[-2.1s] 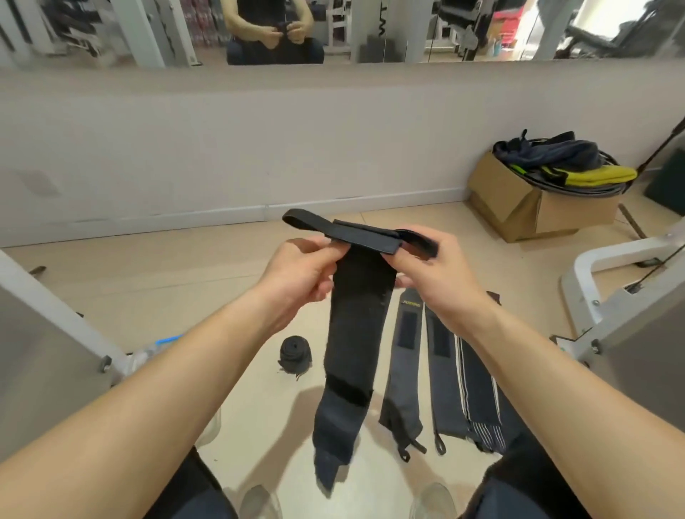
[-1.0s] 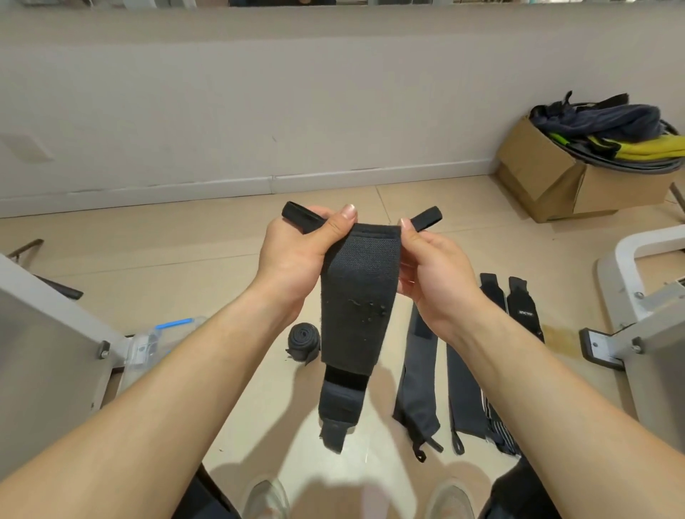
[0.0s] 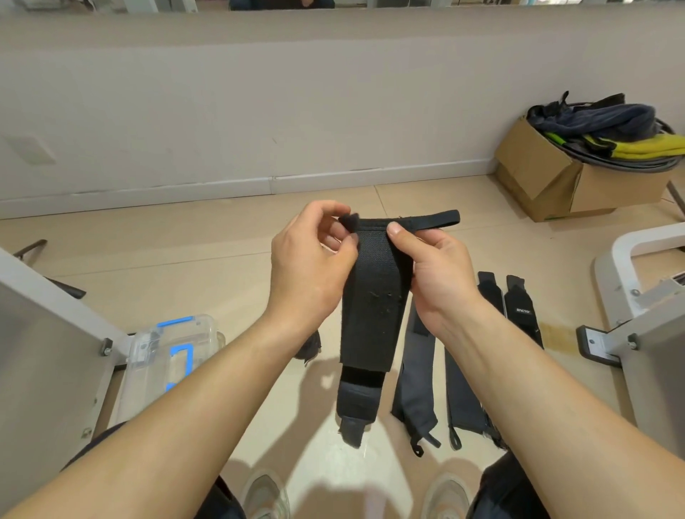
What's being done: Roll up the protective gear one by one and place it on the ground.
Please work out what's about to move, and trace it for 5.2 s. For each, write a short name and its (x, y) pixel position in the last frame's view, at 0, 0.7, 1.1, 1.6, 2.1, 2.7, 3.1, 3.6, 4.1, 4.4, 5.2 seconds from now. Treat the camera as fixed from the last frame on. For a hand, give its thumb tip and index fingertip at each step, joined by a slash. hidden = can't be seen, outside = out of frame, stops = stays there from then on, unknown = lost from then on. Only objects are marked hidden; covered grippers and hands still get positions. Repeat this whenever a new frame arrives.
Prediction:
black XTEP wrap pair, stacked together: (375, 300) (370, 296) (366, 290) (356, 293) (359, 298) (367, 303) (365, 304) (364, 307) (364, 304) (367, 304) (359, 301)
left hand: (349, 234)/(351, 212) (358, 228)/(361, 222) (346, 223)/(351, 224) (343, 216)/(345, 217) (355, 232)/(355, 228) (356, 236)/(361, 240) (355, 221)/(363, 258) (361, 253)/(366, 240) (359, 257)/(361, 236) (362, 249)/(353, 244) (350, 243)/(348, 227)
right hand: (389, 229)/(384, 231) (382, 233)/(374, 231) (407, 217)/(401, 216) (375, 226)/(375, 219) (368, 241)/(373, 225) (367, 247)/(373, 238) (364, 252)/(371, 239) (369, 264)/(378, 244) (374, 239)/(365, 240) (369, 244)/(367, 233) (379, 222)/(360, 235)

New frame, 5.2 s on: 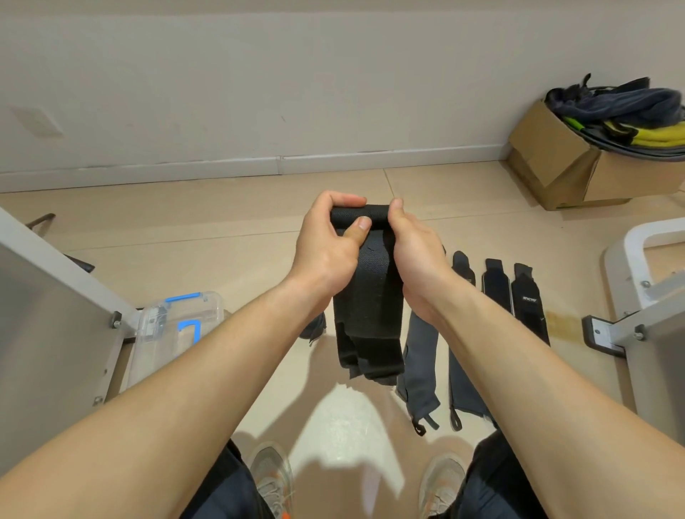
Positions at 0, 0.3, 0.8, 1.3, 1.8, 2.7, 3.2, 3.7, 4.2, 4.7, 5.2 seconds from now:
black XTEP wrap pair, stacked together: (369, 278) (371, 279) (357, 282) (365, 277) (353, 287) (357, 281) (363, 272) (361, 276) (359, 273) stops
left hand: (363, 219)/(362, 202) (371, 216)/(360, 198) (346, 207)/(344, 203) (361, 223)/(363, 207) (346, 201)/(347, 227) (351, 197)/(353, 218) (360, 218)/(358, 209) (357, 212)/(352, 213) (357, 182)/(368, 212) (361, 214)/(358, 202) (354, 188)/(361, 210)
right hand: (394, 198)/(372, 213) (393, 206)/(380, 213) (369, 213)/(368, 193) (385, 207)/(373, 214) (369, 223)/(363, 210) (378, 214)/(371, 207) (382, 206)/(372, 214) (378, 211)/(368, 217) (376, 210)/(367, 218) (385, 184)/(365, 208) (377, 209)/(368, 212)

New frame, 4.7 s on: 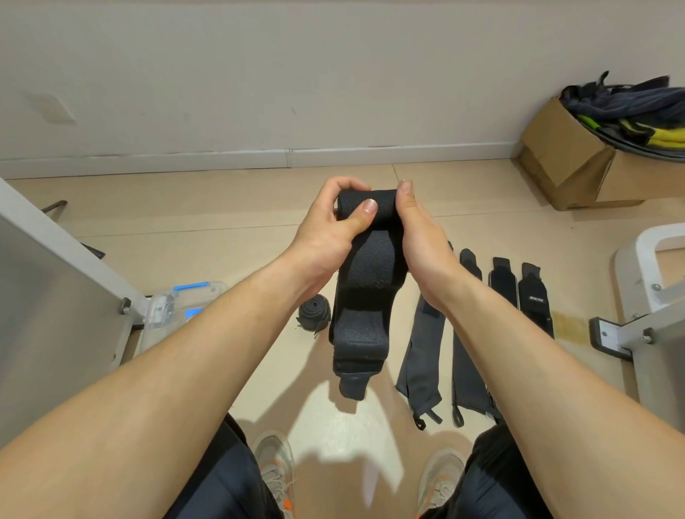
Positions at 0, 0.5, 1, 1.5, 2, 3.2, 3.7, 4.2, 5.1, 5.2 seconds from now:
black XTEP wrap pair, stacked together: (370, 262) (368, 262) (380, 263) (370, 258) (375, 259) (374, 259) (378, 254) (376, 245) (374, 235) (378, 235)
left hand: (372, 206)/(370, 194) (366, 179)/(372, 203) (369, 201)/(368, 190) (366, 183)/(367, 196) (375, 208)/(373, 190) (385, 179)/(377, 204) (389, 202)/(374, 195) (382, 201)/(372, 195) (380, 201)/(370, 184) (380, 206)/(372, 185)
right hand: (397, 176)/(376, 200) (388, 201)/(378, 205) (395, 193)/(380, 202) (384, 199)/(372, 199) (402, 191)/(379, 199) (391, 199)/(388, 198) (391, 193)/(377, 205) (393, 183)/(369, 201) (390, 183)/(360, 204) (391, 193)/(369, 203)

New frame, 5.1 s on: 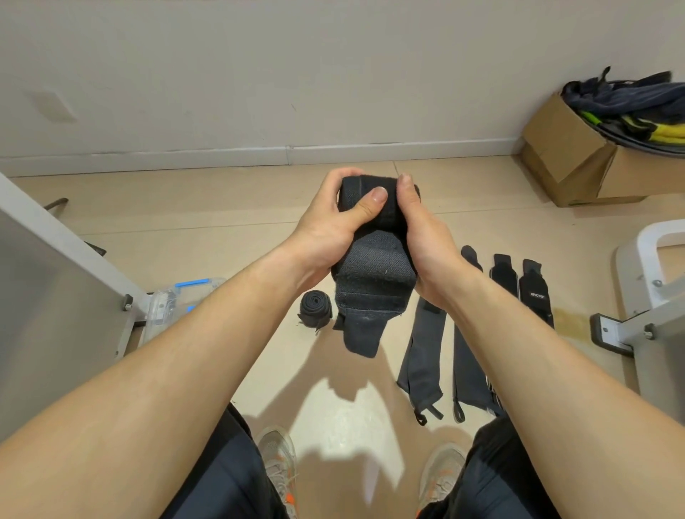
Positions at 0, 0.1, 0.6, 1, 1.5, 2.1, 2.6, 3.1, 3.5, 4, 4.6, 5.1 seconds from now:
black XTEP wrap pair, stacked together: (376, 230) (379, 230) (367, 228) (335, 202) (325, 192) (365, 208) (367, 212) (370, 221) (359, 222) (377, 237) (392, 241) (387, 231)
left hand: (381, 196)/(371, 179) (381, 201)/(373, 180) (370, 185)/(365, 190) (318, 168)/(304, 177) (314, 165)/(287, 162) (366, 219)/(353, 190) (351, 210)/(369, 196) (376, 254)/(374, 201) (351, 244)/(354, 207) (368, 265)/(371, 229) (388, 264)/(371, 203) (386, 259)/(373, 205)
right hand: (392, 178)/(362, 198) (392, 187)/(371, 198) (372, 202)/(371, 198) (365, 216)/(372, 223) (372, 216)/(378, 247) (388, 215)/(383, 222) (391, 216)/(376, 226) (397, 213)/(382, 226) (415, 234)/(391, 217) (401, 221)/(399, 199) (401, 211)/(415, 191) (398, 201)/(380, 207)

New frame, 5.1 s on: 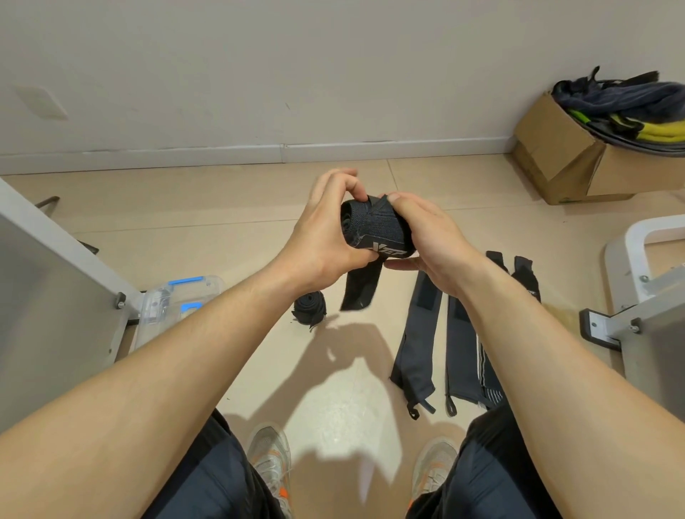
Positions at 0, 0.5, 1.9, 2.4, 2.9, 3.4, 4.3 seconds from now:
black XTEP wrap pair, stacked together: (377, 227) (382, 229) (356, 204) (360, 200) (374, 207) (369, 213) (361, 236)
left hand: (376, 254)/(363, 200) (388, 251)/(370, 203) (346, 189)/(344, 176) (370, 212)/(354, 184) (392, 230)/(374, 195) (384, 247)/(370, 192) (354, 206)/(355, 212)
right hand: (387, 197)/(369, 203) (390, 187)/(372, 213) (373, 228)/(368, 228) (378, 210)/(382, 216) (395, 206)/(394, 213) (413, 200)/(395, 218) (360, 195)/(358, 218)

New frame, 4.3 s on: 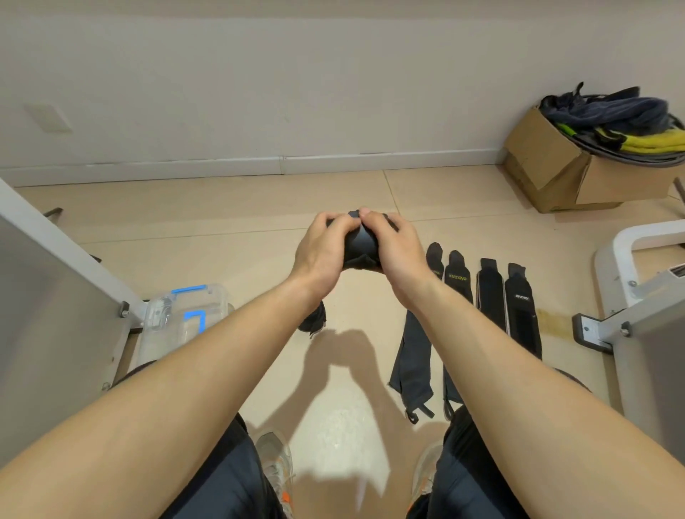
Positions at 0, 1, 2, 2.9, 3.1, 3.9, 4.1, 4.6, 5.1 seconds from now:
black XTEP wrap pair, stacked together: (361, 244) (318, 289) (310, 336) stops
gray wrist wrap with yellow logo: (415, 337) (415, 337) (415, 337) (423, 319) (423, 316) (414, 311) (408, 313) (363, 291) (386, 257)
left hand: (354, 216)/(354, 221) (295, 263)/(313, 283) (291, 343)/(298, 340) (398, 368)/(391, 356) (405, 367)/(392, 356) (400, 331)/(392, 324) (399, 300)/(401, 296) (367, 219)/(378, 208) (372, 200)/(359, 219)
right hand: (360, 205)/(358, 227) (310, 289)/(318, 283) (289, 341)/(315, 332) (436, 372)/(437, 369) (420, 370)/(430, 374) (414, 340)/(423, 336) (418, 301)/(419, 295) (434, 240)/(414, 213) (403, 200)/(397, 201)

